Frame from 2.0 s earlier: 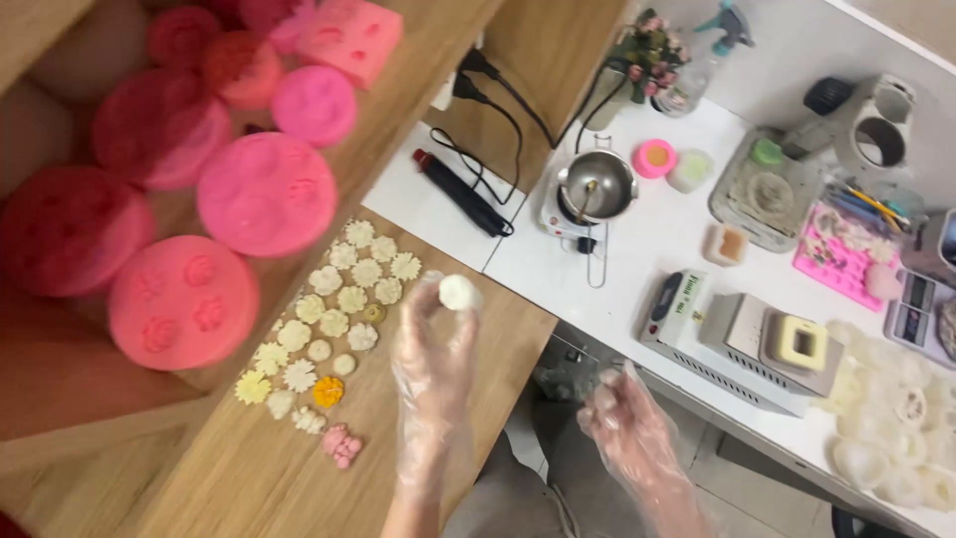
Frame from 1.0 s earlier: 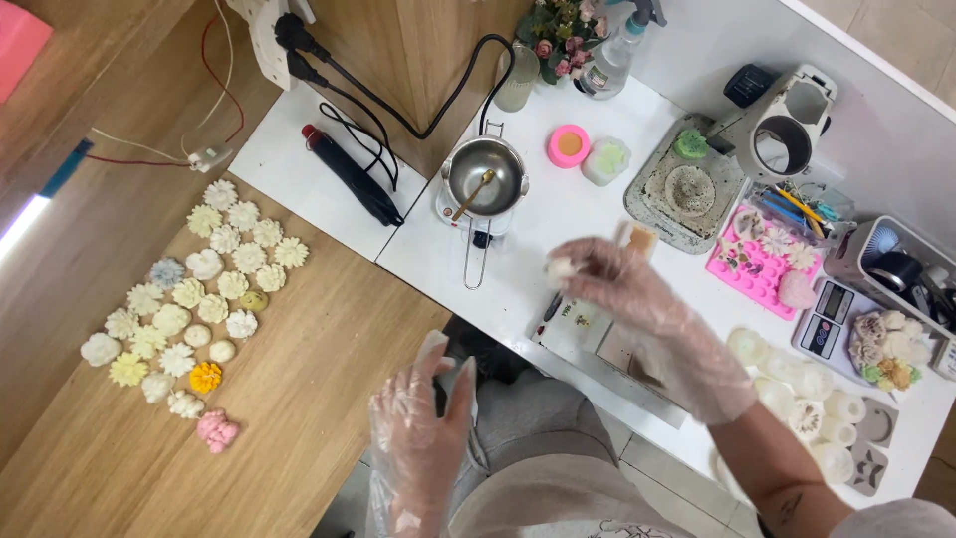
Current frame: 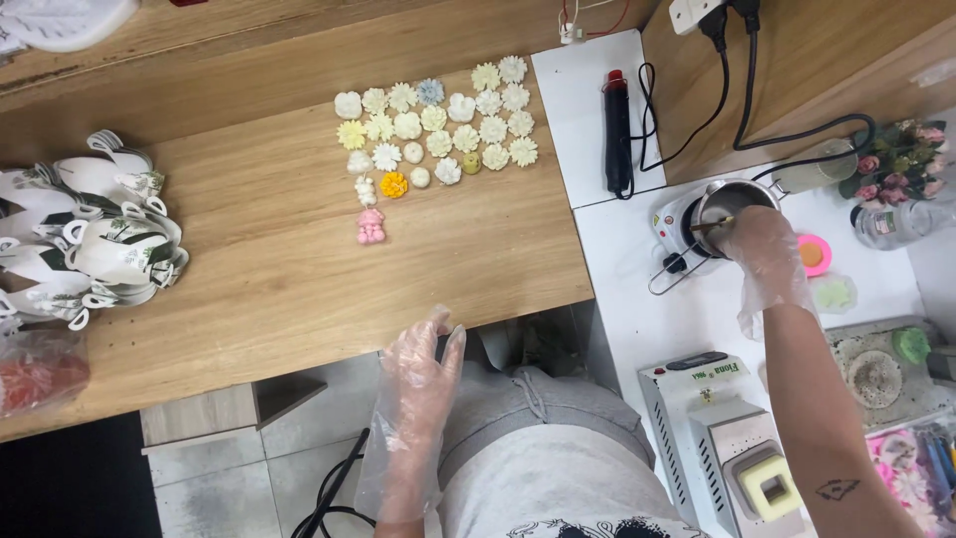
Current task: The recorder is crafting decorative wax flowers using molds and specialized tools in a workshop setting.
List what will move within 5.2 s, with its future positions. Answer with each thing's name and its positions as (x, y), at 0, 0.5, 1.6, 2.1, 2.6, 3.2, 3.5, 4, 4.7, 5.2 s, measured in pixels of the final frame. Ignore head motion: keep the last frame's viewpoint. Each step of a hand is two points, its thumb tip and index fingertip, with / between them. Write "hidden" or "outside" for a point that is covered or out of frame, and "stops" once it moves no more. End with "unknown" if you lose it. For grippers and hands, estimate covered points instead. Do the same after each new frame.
round white wax piece: (697, 282) (694, 257) stops
olive-yellow wax figure: (471, 161) (471, 161) (471, 161) (446, 187) hidden hidden hidden hidden (418, 98) (418, 98)
left hand: (459, 336)/(443, 313) (423, 315)/(412, 293) (353, 368)/(336, 354) (357, 351)/(341, 341) (345, 349)/(329, 341) (343, 352)/(328, 348) (341, 353)/(324, 345) (341, 356)/(325, 350) (339, 357)/(325, 350) (338, 366)/(325, 356)
right hand: (710, 232)/(740, 233) (708, 230)/(728, 217) (456, 192)/(456, 166) (453, 195)/(441, 174) (454, 114)/(453, 103) (460, 133)/(462, 121) (466, 125)/(469, 112) (454, 83)/(459, 68) (442, 124)/(429, 120) (447, 129)/(435, 125)

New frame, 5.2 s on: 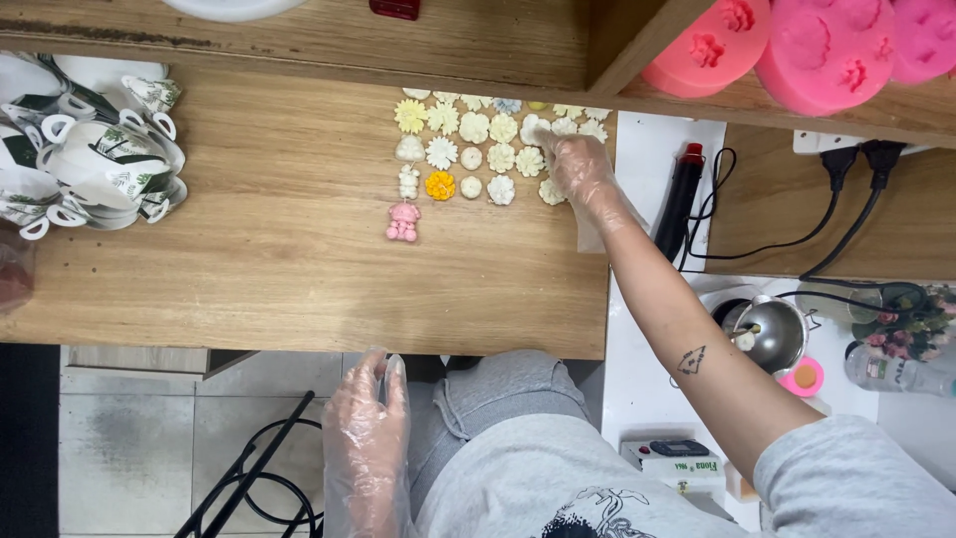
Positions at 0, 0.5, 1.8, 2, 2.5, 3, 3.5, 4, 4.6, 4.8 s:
left hand: (395, 371)/(380, 355) (394, 365)/(378, 353) (384, 366)/(370, 357) (389, 366)/(375, 355) (390, 371)/(378, 356) (393, 369)/(382, 356) (393, 370)/(382, 356) (396, 368)/(384, 355) (385, 371)/(373, 362) (375, 392)/(362, 385)
right hand: (551, 149)/(538, 141) (557, 194)/(532, 160) (527, 211)/(522, 165) (545, 231)/(543, 188) (518, 224)/(530, 195) (452, 243)/(461, 209) (484, 215)/(524, 190) (492, 222)/(526, 202) (496, 113)/(505, 122) (478, 94)/(492, 81)

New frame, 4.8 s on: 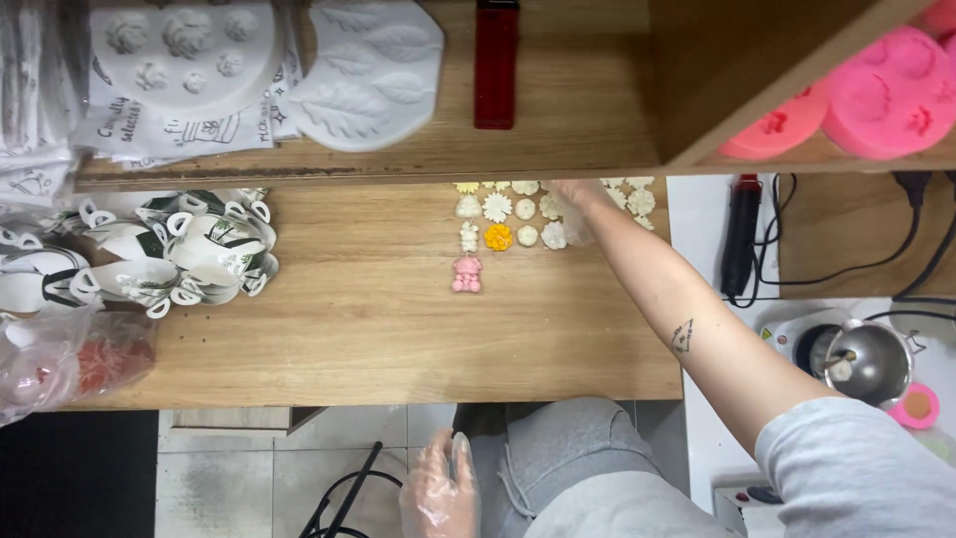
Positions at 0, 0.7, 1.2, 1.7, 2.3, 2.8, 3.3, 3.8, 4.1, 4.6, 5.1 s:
left hand: (460, 438)/(446, 431) (463, 434)/(450, 425) (462, 433)/(448, 427) (475, 418)/(462, 405) (587, 386)/(574, 379) (516, 404)/(506, 415) (521, 443)/(502, 445) (540, 463)/(520, 462) (554, 475)/(533, 473) (604, 516)/(590, 497) outside
right hand: (534, 149)/(545, 136) (530, 164)/(540, 155) (540, 174)/(548, 172) (587, 226)/(587, 228) (587, 402)/(584, 397) (560, 450)/(564, 441) outside outside outside outside outside

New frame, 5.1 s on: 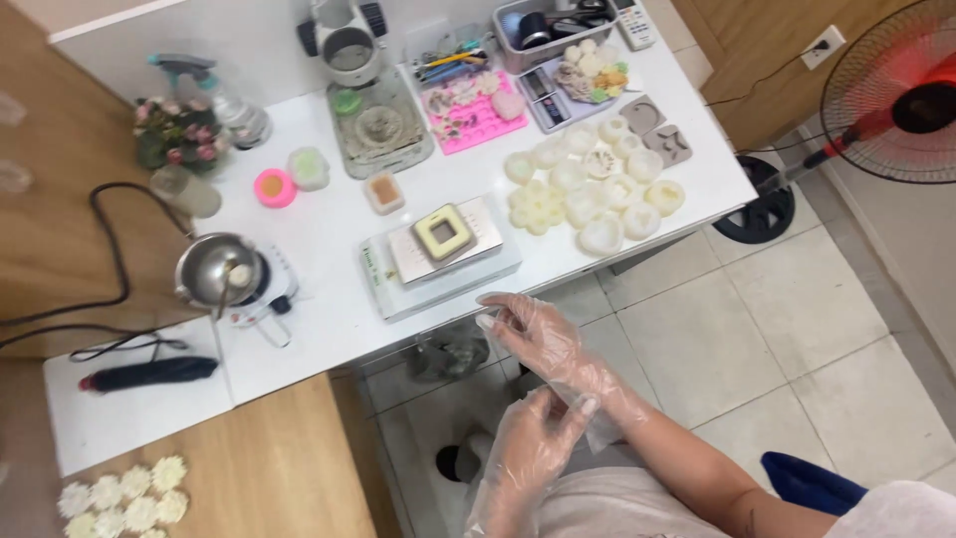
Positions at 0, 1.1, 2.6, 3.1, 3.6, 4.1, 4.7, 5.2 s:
small gold spoon: (226, 291) (226, 291) (234, 260) (236, 259) stops
steel melting pot with wire handle: (218, 272) (218, 272) (265, 269) (259, 269) (269, 267) stops
left hand: (590, 402)/(581, 405) (594, 307)/(588, 325) (310, 347)/(330, 333) (290, 348)/(311, 340) (266, 366)/(310, 350) (253, 361)/(303, 349) stops
right hand: (487, 328)/(483, 305) (549, 197)/(543, 196) (250, 242)/(261, 251) (253, 244)/(259, 248) (252, 240)/(267, 245) (261, 244)/(272, 242) (261, 249)/(262, 244) (254, 241)/(266, 245)

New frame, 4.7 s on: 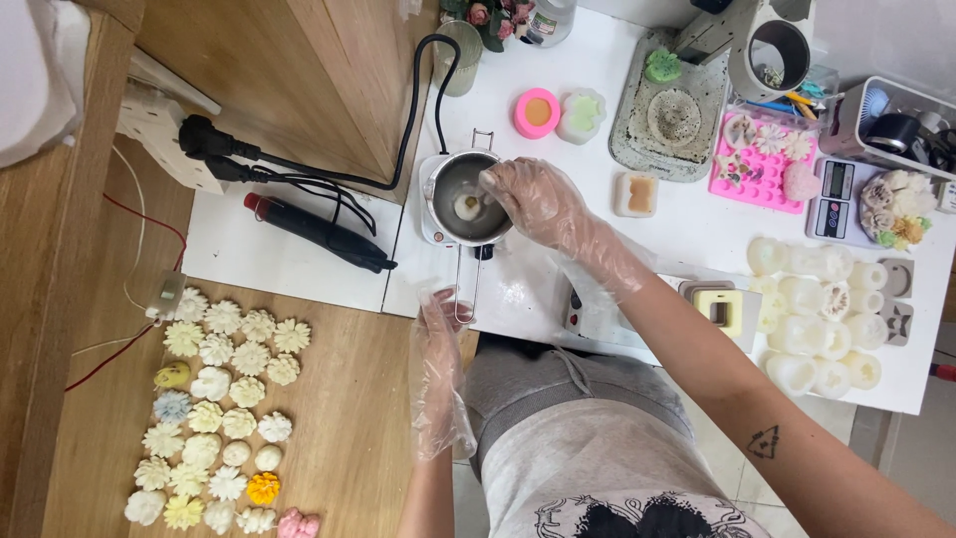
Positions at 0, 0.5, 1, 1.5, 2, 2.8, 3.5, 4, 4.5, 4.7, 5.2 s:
small gold spoon: (481, 196) (486, 193) (496, 181) (493, 186) (720, 259) stops
steel melting pot with wire handle: (472, 197) (476, 192) (475, 195) (472, 196) (722, 269) stops
left hand: (425, 294)/(455, 292) (424, 292)/(456, 291) (435, 292)/(463, 292) (458, 303)/(463, 298) (438, 282)/(398, 274) (758, 285)/(687, 238) outside/(868, 334) unknown
right hand: (492, 185)/(493, 178) (490, 174)/(494, 181) (505, 162)/(506, 178) (529, 173)/(526, 165) (610, 182)/(615, 156) (685, 401)/(705, 396) (765, 490)/(772, 476) (819, 388)/(824, 391) (887, 352)/(884, 358) outside/(952, 352) outside

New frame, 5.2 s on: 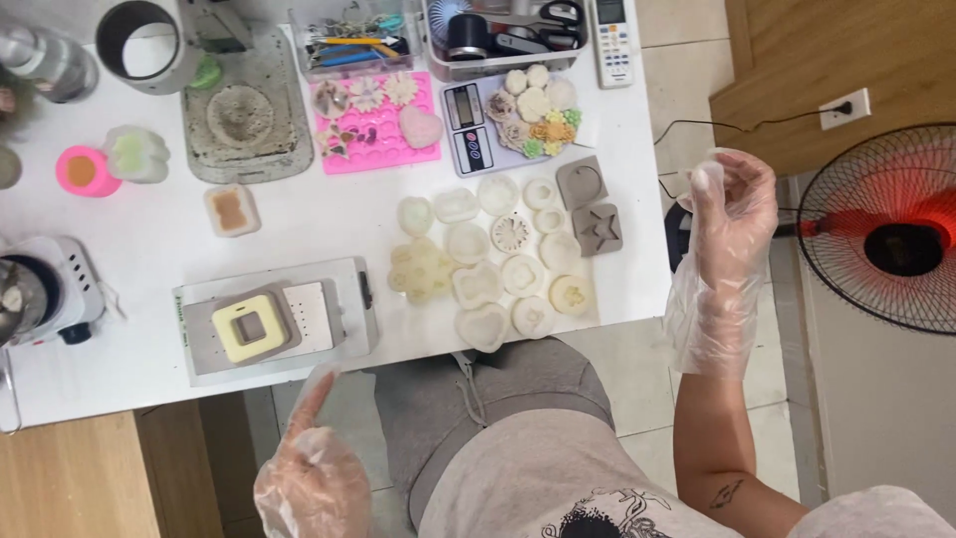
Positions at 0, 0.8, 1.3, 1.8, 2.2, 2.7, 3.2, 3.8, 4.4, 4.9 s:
left hand: (327, 414)/(321, 381) (571, 363)/(522, 305) (622, 407)/(590, 419) (615, 435)/(577, 450) (612, 461)/(571, 469) (566, 462)/(540, 462) (562, 445)/(537, 446) (551, 453)/(528, 454) (512, 409)/(497, 419) (475, 349)/(478, 359)
right hand: (693, 171)/(719, 156) (688, 205)/(700, 167) (621, 239)/(619, 215) (589, 248)/(589, 238) (599, 270)/(601, 261) (602, 252)/(601, 248) (606, 263)/(606, 256) (604, 287)/(599, 279) (618, 265)/(616, 263) (681, 194)/(680, 198)

